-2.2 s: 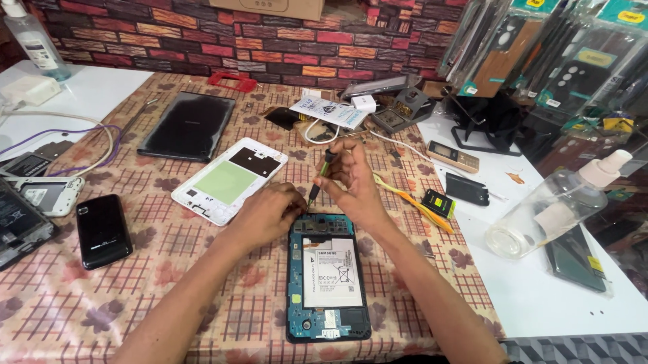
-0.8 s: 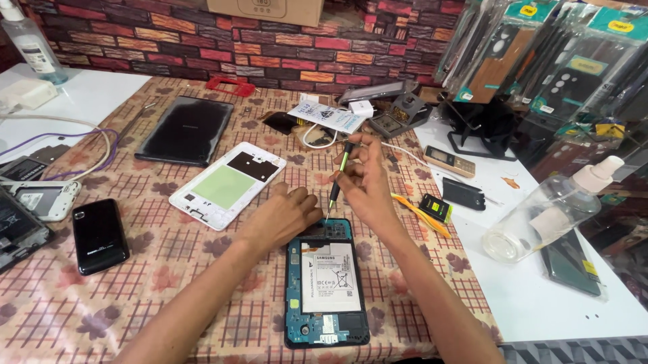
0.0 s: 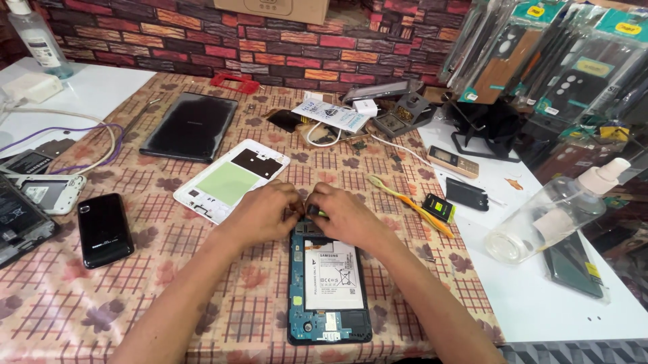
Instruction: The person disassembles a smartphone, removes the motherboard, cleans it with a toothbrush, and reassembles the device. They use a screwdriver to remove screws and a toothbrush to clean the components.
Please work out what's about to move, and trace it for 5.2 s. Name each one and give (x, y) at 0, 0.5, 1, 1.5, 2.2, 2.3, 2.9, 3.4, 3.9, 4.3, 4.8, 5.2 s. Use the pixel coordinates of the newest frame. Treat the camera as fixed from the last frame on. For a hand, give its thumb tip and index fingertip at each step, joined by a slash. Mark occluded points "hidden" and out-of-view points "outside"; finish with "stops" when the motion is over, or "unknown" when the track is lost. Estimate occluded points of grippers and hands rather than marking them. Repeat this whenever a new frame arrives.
black and green screwdriver: (315, 210) (320, 208) (326, 206) (384, 205) (414, 218) stops
yellow and orange toothbrush: (410, 203) (410, 203) (410, 203) (410, 203) (410, 203) (408, 203) (404, 185) (384, 210) (383, 221) (381, 222) (379, 217) (378, 215)
left hand: (296, 216)/(294, 210) (294, 217)/(292, 210) (294, 216)/(290, 212) (306, 243)/(299, 212) (310, 230)/(305, 201) (310, 225)/(306, 196) (307, 234)/(306, 210) (309, 241)/(310, 213) (312, 237)/(309, 227) stops
right hand: (315, 221)/(311, 209) (324, 224)/(310, 202) (329, 215)/(326, 196) (389, 225)/(385, 217) (400, 214)/(400, 192) (391, 201)/(404, 185) (393, 184)/(387, 175) (375, 221)/(363, 214) (375, 229)/(361, 226) (368, 232)/(358, 227) (366, 228)/(357, 223) (366, 225)/(357, 219)

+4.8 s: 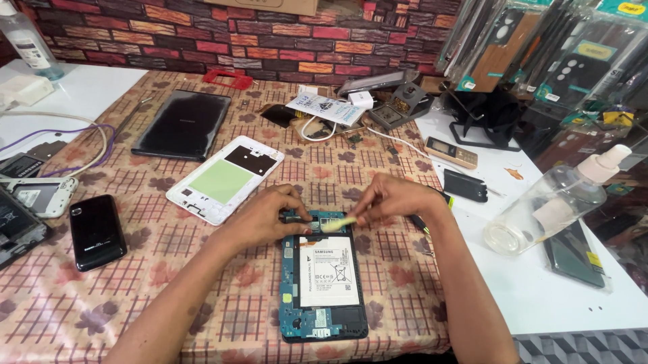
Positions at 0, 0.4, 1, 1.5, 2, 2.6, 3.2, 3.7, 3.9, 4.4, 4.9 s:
yellow and orange toothbrush: (369, 213) (368, 211) (374, 208) (364, 209) (362, 208) (379, 208) (383, 217) (380, 212) (382, 215) (377, 204) (373, 210)
right hand: (361, 223)/(353, 218) (362, 220)/(352, 215) (361, 216)/(352, 211) (356, 215)/(348, 207) (355, 215)/(349, 207) (371, 215)/(362, 210) (375, 225)/(365, 220) (375, 218)/(367, 216) (380, 221)/(366, 219) (373, 211)/(364, 208) (367, 216)/(357, 213)

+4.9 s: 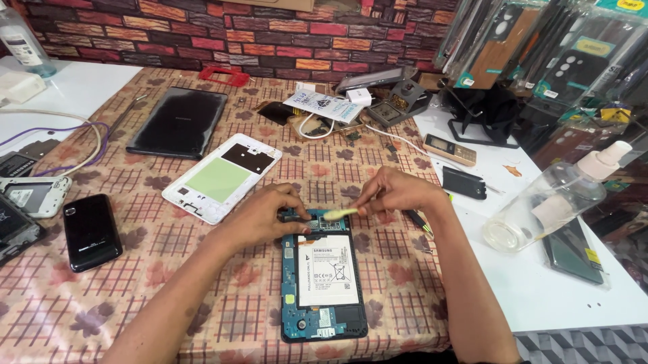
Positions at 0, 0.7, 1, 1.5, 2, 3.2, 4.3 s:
yellow and orange toothbrush: (372, 207) (365, 213) (361, 202) (360, 207) (362, 208) (346, 212) (336, 220)
left hand: (306, 235)/(303, 221) (306, 237)/(301, 224) (296, 232)/(311, 200) (295, 237)/(306, 181) (296, 236)/(305, 187) (266, 226)/(301, 218) (271, 222)/(302, 220)
right hand: (366, 214)/(356, 210) (358, 220)/(349, 215) (348, 209)/(340, 201) (348, 216)/(339, 206) (350, 217)/(341, 209) (337, 221)/(328, 212) (329, 231)/(321, 223)

